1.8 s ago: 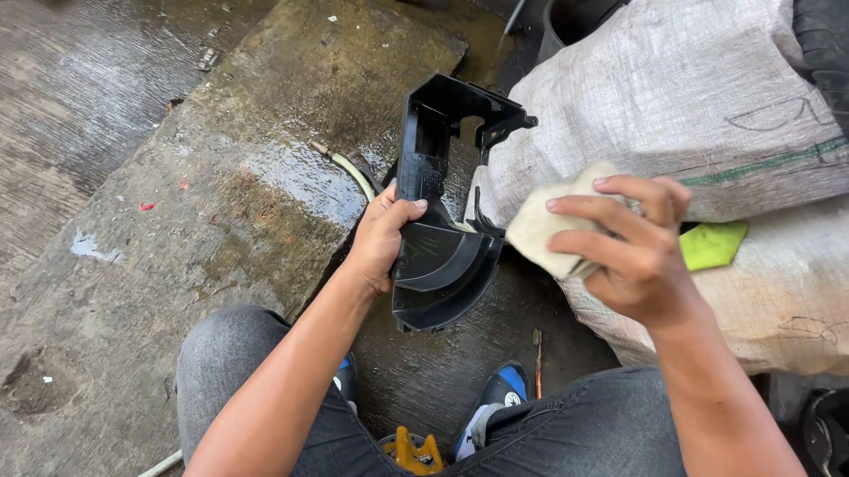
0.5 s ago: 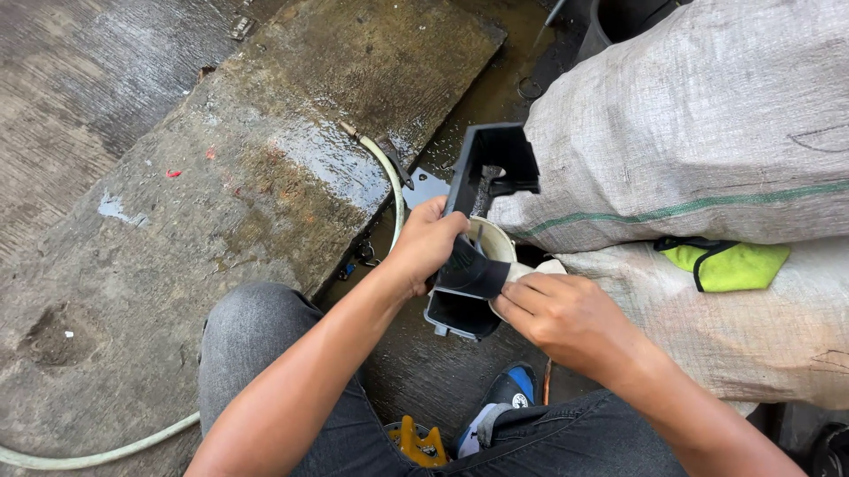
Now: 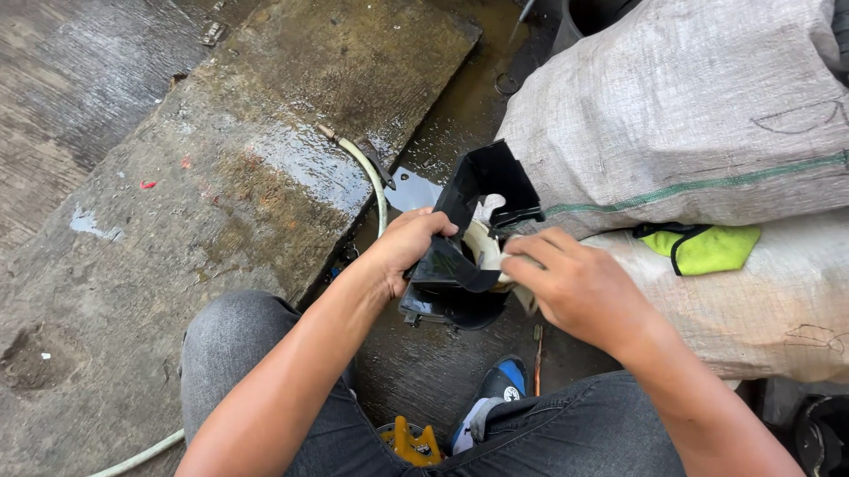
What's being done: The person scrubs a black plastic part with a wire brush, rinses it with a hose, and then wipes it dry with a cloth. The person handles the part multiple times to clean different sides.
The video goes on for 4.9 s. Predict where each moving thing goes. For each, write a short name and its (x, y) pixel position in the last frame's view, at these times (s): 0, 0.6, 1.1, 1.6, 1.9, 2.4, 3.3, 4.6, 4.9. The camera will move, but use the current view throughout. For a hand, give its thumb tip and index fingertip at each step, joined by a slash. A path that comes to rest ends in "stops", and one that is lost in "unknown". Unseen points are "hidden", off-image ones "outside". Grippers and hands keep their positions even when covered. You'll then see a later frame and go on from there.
black plastic housing part: (454, 245) (453, 253) (449, 240) (447, 237) (444, 229) (436, 209) (440, 204) (471, 239) (472, 239)
cream wiping cloth: (511, 276) (505, 280) (495, 272) (507, 302) (509, 306) (485, 299) (505, 265) (560, 257) (533, 257)
left hand: (443, 230)/(447, 222) (446, 237)/(449, 236) (435, 227)/(441, 221) (433, 225)/(442, 222) (430, 219)/(439, 216) (425, 197)/(429, 203) (434, 200)/(434, 203) (466, 251)/(456, 255) (467, 247)/(459, 251)
right hand: (526, 271)/(506, 265) (477, 310)/(488, 315) (506, 281)/(501, 238) (535, 299)/(508, 284) (518, 316)/(509, 286) (493, 311)/(489, 295) (511, 264)/(511, 265) (561, 271)/(537, 251) (557, 278)/(520, 256)

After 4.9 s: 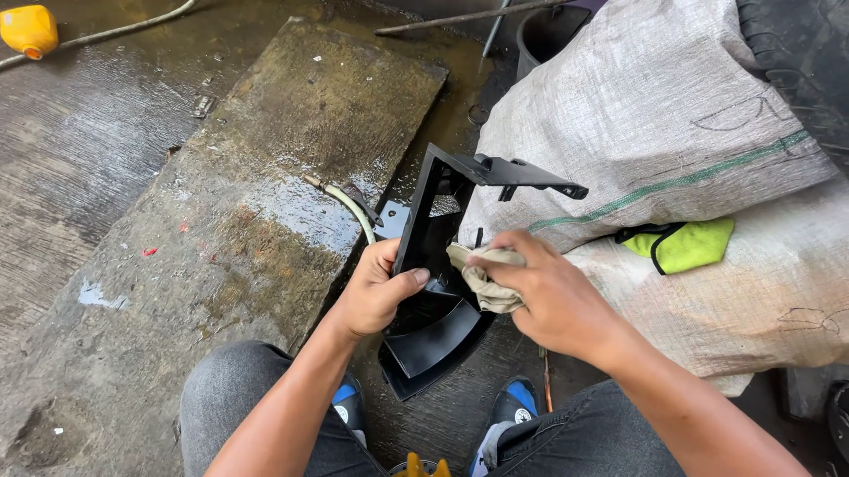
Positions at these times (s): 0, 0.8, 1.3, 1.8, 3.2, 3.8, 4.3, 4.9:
black plastic housing part: (432, 269) (443, 277) (445, 286) (436, 273) (449, 283) (454, 264) (447, 276) (449, 257)
cream wiping cloth: (494, 278) (519, 277) (526, 295) (443, 346) (479, 324) (478, 312) (513, 252) (474, 291)
left hand: (429, 276)/(421, 281) (437, 284)/(430, 293) (420, 255)/(436, 278) (419, 241)/(440, 263) (432, 243)/(454, 247) (459, 303)/(456, 282) (443, 265)/(439, 262) (473, 307)/(455, 260)
right hand: (518, 295)/(482, 279) (527, 281)/(502, 270) (548, 307)/(510, 296) (464, 337)/(417, 347) (520, 325)/(465, 324) (506, 309)/(465, 305) (514, 255)/(498, 244) (495, 302)/(462, 289)

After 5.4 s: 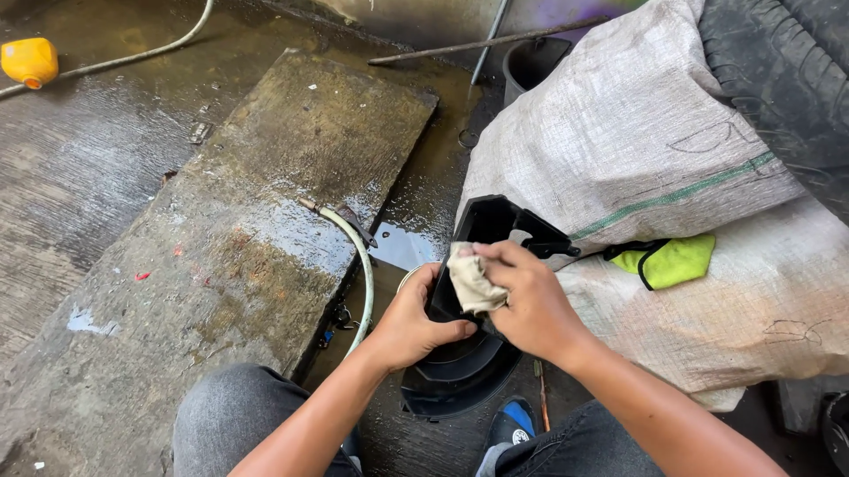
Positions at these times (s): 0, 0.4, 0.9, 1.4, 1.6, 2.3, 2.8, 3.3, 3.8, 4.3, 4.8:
black plastic housing part: (444, 298) (450, 278) (461, 306) (447, 285) (448, 292) (448, 290) (448, 290) (452, 293) (446, 300) (434, 299) (426, 265)
cream wiping cloth: (474, 281) (471, 316) (493, 251) (472, 308) (483, 308) (494, 252) (497, 248) (479, 248) (479, 271) (534, 266) (508, 260)
left hand: (474, 330)/(459, 279) (471, 330)/(459, 277) (476, 337)/(462, 283) (476, 331)/(460, 286) (470, 327)/(460, 284) (457, 304)/(447, 269) (457, 306)/(450, 270) (461, 309)/(453, 273) (457, 316)/(451, 273) (437, 318)/(431, 283) (337, 200)/(366, 194)
right hand: (489, 299)/(473, 279) (481, 324)/(459, 308) (498, 245)/(505, 236) (473, 312)/(478, 312) (485, 311)/(477, 298) (503, 266)/(505, 263) (500, 256)/(503, 262) (480, 250)/(477, 227) (490, 271)/(467, 251) (553, 281)/(547, 277) (500, 267)/(497, 246)

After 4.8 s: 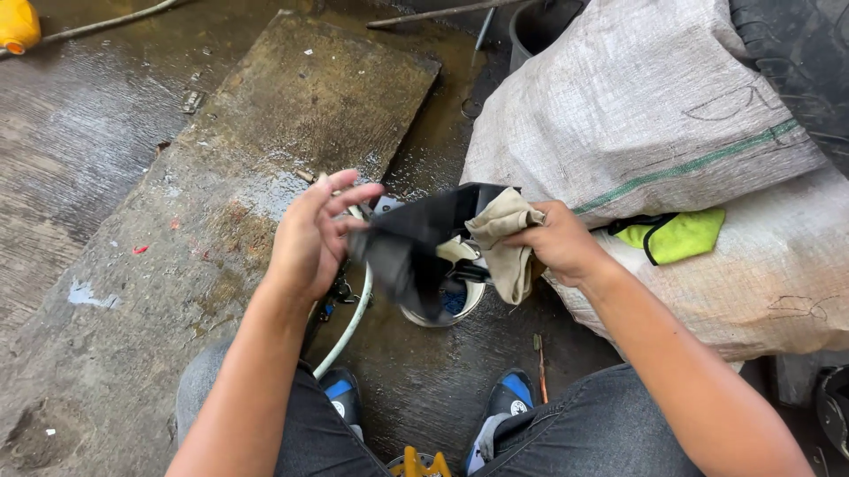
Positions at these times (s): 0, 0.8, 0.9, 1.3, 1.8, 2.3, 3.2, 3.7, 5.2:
black plastic housing part: (422, 245) (495, 159) (490, 157) (539, 202) (551, 188) (538, 201) (538, 163) (540, 191) (420, 126)
cream wiping cloth: (507, 238) (499, 248) (540, 234) (442, 273) (447, 282) (458, 301) (441, 254) (501, 286) (447, 304)
left hand: (325, 178)/(356, 172) (416, 243)/(423, 238) (408, 240)/(415, 236) (422, 251)/(433, 244) (426, 251)/(437, 245) (414, 249)/(420, 239) (408, 245)/(417, 233) stops
right hand: (499, 246)/(495, 223) (500, 237)/(500, 217) (527, 235)/(534, 203) (448, 261)/(428, 253) (480, 273)/(432, 247) (472, 290)/(441, 293) (454, 258)/(436, 242) (529, 287)/(483, 275) (438, 321)/(422, 290)

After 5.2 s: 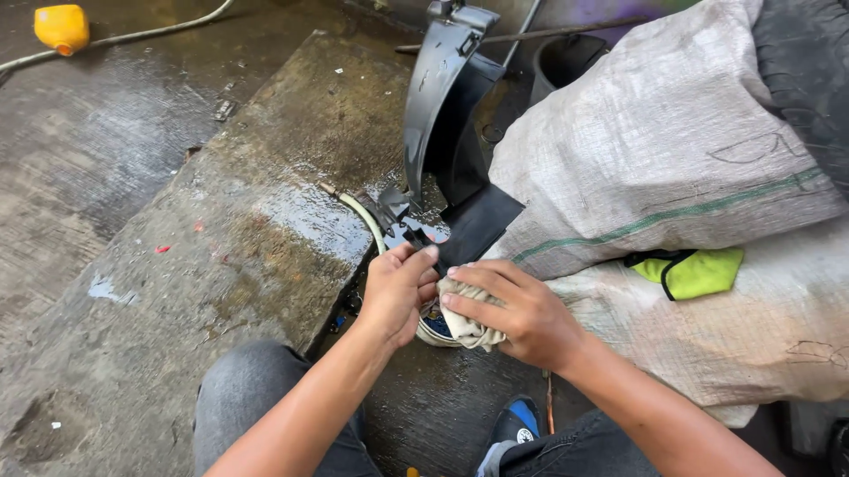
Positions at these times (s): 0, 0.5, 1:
black plastic housing part: (454, 139) (460, 148) (517, 176)
cream wiping cloth: (470, 313) (538, 248) (491, 304)
left hand: (434, 252)/(436, 245) (451, 270)/(440, 248) (454, 270)/(439, 251)
right hand: (459, 329)/(446, 297) (529, 234)/(522, 221) (491, 318)/(471, 288)

